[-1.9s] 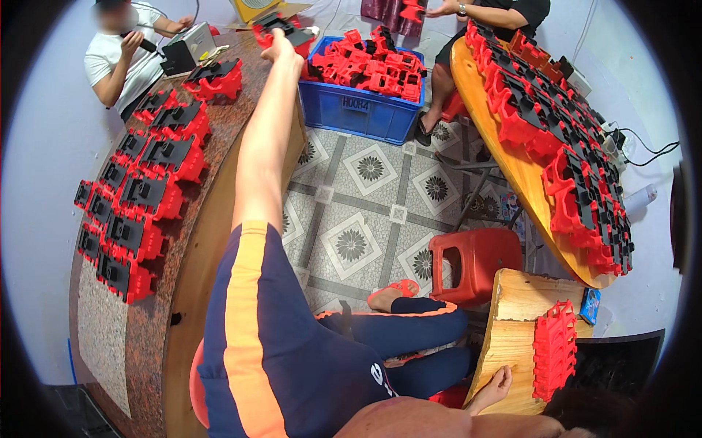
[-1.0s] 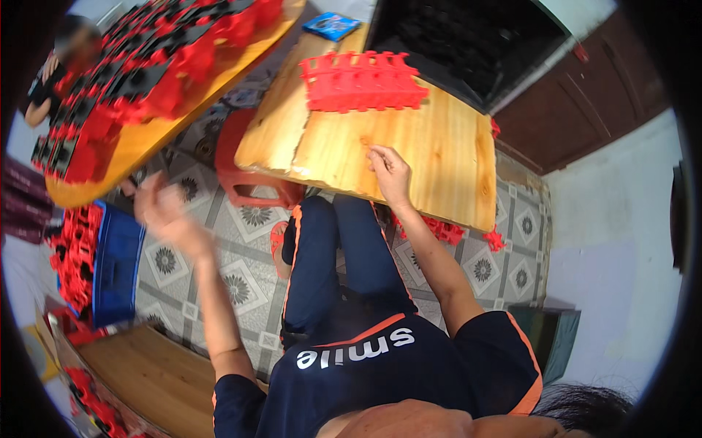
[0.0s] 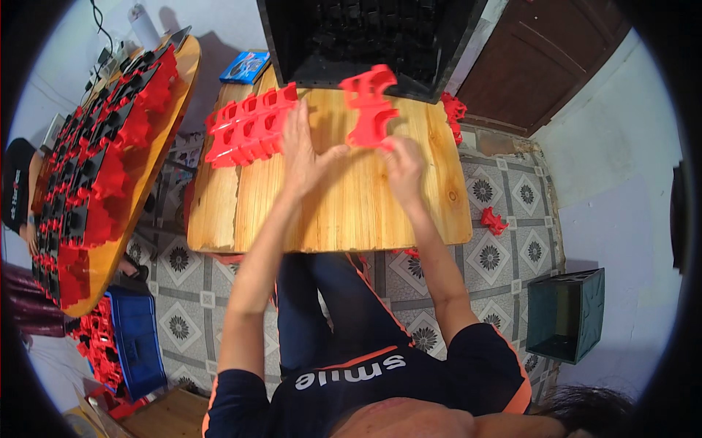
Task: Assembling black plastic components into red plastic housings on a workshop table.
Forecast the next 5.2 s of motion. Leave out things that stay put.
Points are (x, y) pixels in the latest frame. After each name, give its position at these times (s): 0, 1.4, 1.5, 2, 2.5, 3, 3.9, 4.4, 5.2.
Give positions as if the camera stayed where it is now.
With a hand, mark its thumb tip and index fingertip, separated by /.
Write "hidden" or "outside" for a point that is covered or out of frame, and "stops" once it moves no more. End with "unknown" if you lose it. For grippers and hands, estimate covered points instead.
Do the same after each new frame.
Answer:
red plastic housing: (370, 107) (324, 147) (330, 142) (332, 132) (314, 154) (293, 244) (309, 257) (305, 267) (311, 283)
black plastic insert: hidden hidden hidden hidden (414, 155) (425, 153) (405, 211) (316, 266) (311, 290)
bunch of black plastic inserts: hidden (426, 10) (422, 30) (402, 104) (368, 128) stops
left hand: (346, 145)/(306, 100) (327, 148)/(318, 129) (330, 145)/(322, 126) (323, 145)/(316, 125) (278, 156)/(310, 145) (264, 255)/(283, 237) (296, 276)/(275, 243) (311, 288)/(273, 245) (281, 284)/(259, 245)
right hand: (380, 147)/(385, 143) (432, 13)/(426, 1) (434, 27)/(430, 15) (416, 127)/(421, 120) (417, 191)/(410, 179) (421, 172)/(437, 144) (421, 223)/(428, 210) (333, 288)/(348, 275) (299, 253)/(290, 238)

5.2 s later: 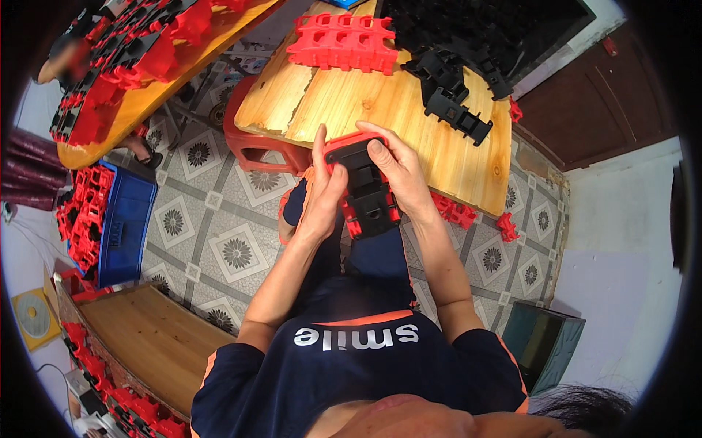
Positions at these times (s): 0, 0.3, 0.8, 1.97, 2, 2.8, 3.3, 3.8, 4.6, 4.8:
red plastic housing: (360, 183) (351, 167) (336, 138) (102, 364) (102, 365) hidden hidden hidden hidden hidden
black plastic insert: (363, 184) (354, 167) (336, 136) (96, 368) (96, 368) hidden hidden hidden hidden hidden
red plastic housing: (381, 45) (381, 45) (381, 45) (381, 45) (381, 45) (381, 45) (381, 45) (386, 43) (397, 45) (411, 52)
left hand: (342, 163)/(323, 130) (328, 128)/(338, 119) (360, 192)/(302, 123) (90, 353)/(100, 359) (91, 354)/(101, 361) (87, 391)/(81, 381) (338, 139)/(326, 113) (371, 70)/(368, 41) (366, 62)/(358, 46) (377, 62)/(366, 41)
right hand: (370, 142)/(357, 133) (361, 132)/(355, 112) (363, 170)/(356, 138) (310, 176)/(301, 161) (310, 176)/(301, 161) (324, 190)/(314, 173) (447, 123)/(458, 111) (381, 56)/(393, 45) (415, 61)/(415, 51) (431, 74)/(428, 62)

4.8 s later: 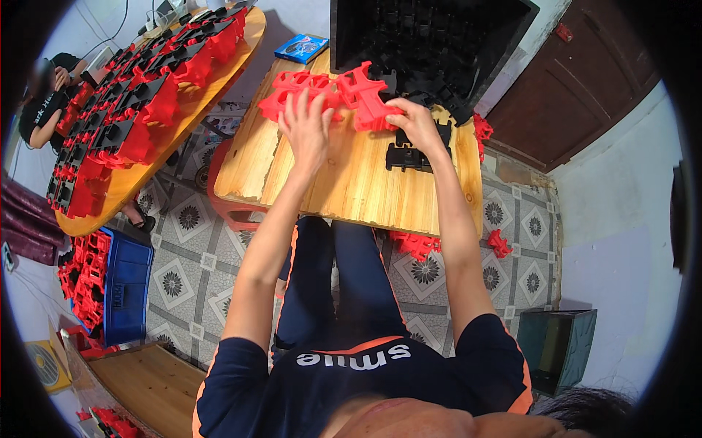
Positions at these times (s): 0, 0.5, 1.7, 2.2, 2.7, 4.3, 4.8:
red plastic housing: (366, 99) (335, 189) (325, 223) (323, 224) (289, 204) hidden hidden
black plastic insert: (415, 158) (415, 158) (335, 218) (323, 226) (283, 207) hidden hidden
red plastic housing: (319, 95) (325, 109) stops
left hand: (335, 116)/(322, 96) (329, 194)/(309, 170) (310, 222)/(306, 183) (311, 206)/(302, 182) (265, 204)/(245, 179) (80, 300)/(76, 298) (298, 126)/(301, 107)
right hand: (388, 117)/(385, 106) (394, 180)/(398, 165) (349, 247)/(341, 231) (317, 194)/(319, 168) (311, 218)/(306, 191) (285, 267)/(280, 256) (312, 136)/(321, 128)

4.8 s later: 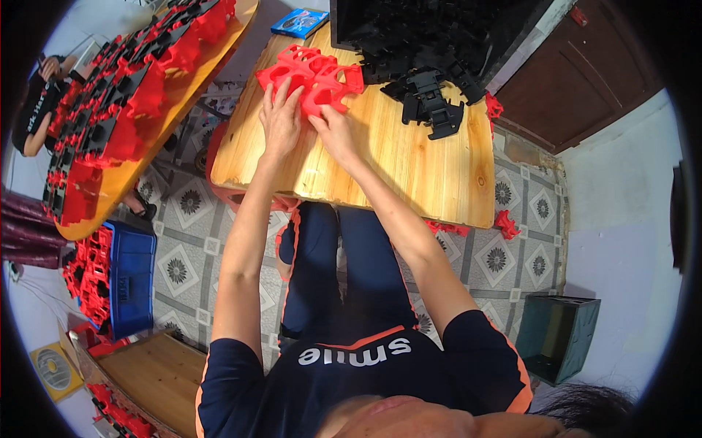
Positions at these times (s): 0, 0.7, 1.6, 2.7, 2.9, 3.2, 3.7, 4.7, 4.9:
red plastic housing: (331, 91) (317, 204) (309, 223) (309, 230) (320, 237) (327, 234) (292, 223) (80, 374) (81, 364)
black plastic insert: (441, 116) (448, 118) (390, 169) (320, 225) (322, 239) (325, 239) (281, 234) (77, 376) (77, 367)
left hand: (297, 107)/(299, 86) (283, 197)/(305, 178) (286, 220)/(281, 193) (313, 237)/(281, 186) (323, 235)/(282, 188) (304, 210)/(299, 189) (252, 208)/(245, 173) (70, 360)/(92, 378) (77, 362)/(92, 368)
right hand: (313, 117)/(321, 108) (438, 122)/(435, 102) (400, 159)/(396, 148) (334, 241)/(345, 231) (338, 224)/(349, 204) (321, 198)/(324, 170) (311, 227)/(314, 182) (294, 287)/(290, 281) (297, 286)/(294, 279)

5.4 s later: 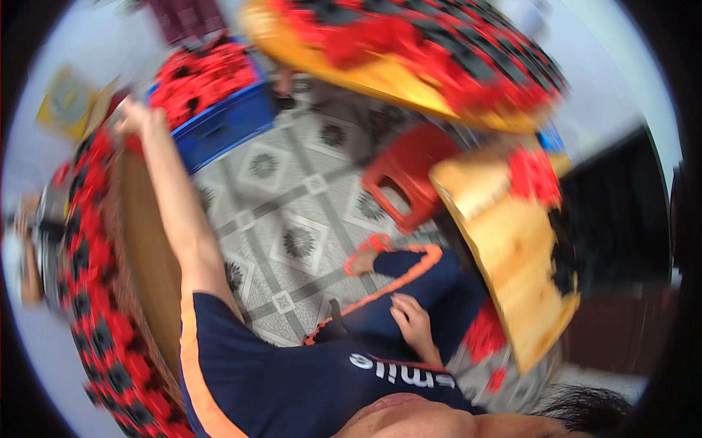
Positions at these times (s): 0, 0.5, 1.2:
red plastic housing: (537, 181) (537, 181) (550, 256)
left hand: (129, 99)/(119, 114) (516, 214)/(521, 198) (546, 234)/(538, 188)
right hand: (394, 310)/(395, 300) (542, 232)/(545, 230) (520, 281)/(525, 281)

